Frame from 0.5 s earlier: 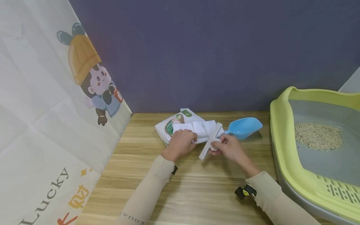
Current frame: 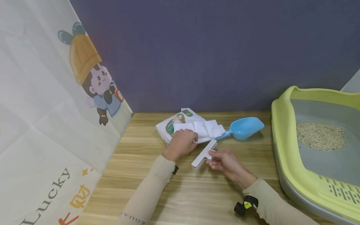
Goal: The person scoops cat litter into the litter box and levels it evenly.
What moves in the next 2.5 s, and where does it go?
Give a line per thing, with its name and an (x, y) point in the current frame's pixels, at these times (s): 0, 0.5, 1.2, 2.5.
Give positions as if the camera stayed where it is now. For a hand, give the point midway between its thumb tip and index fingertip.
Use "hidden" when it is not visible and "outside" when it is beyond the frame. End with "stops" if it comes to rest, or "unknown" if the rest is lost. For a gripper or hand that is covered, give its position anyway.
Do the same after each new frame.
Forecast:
white bag clip: (204, 154) (203, 146) (201, 144) (204, 143)
left hand: (197, 143) (196, 145) (186, 149) (188, 149)
right hand: (210, 155) (211, 146) (209, 142) (214, 147)

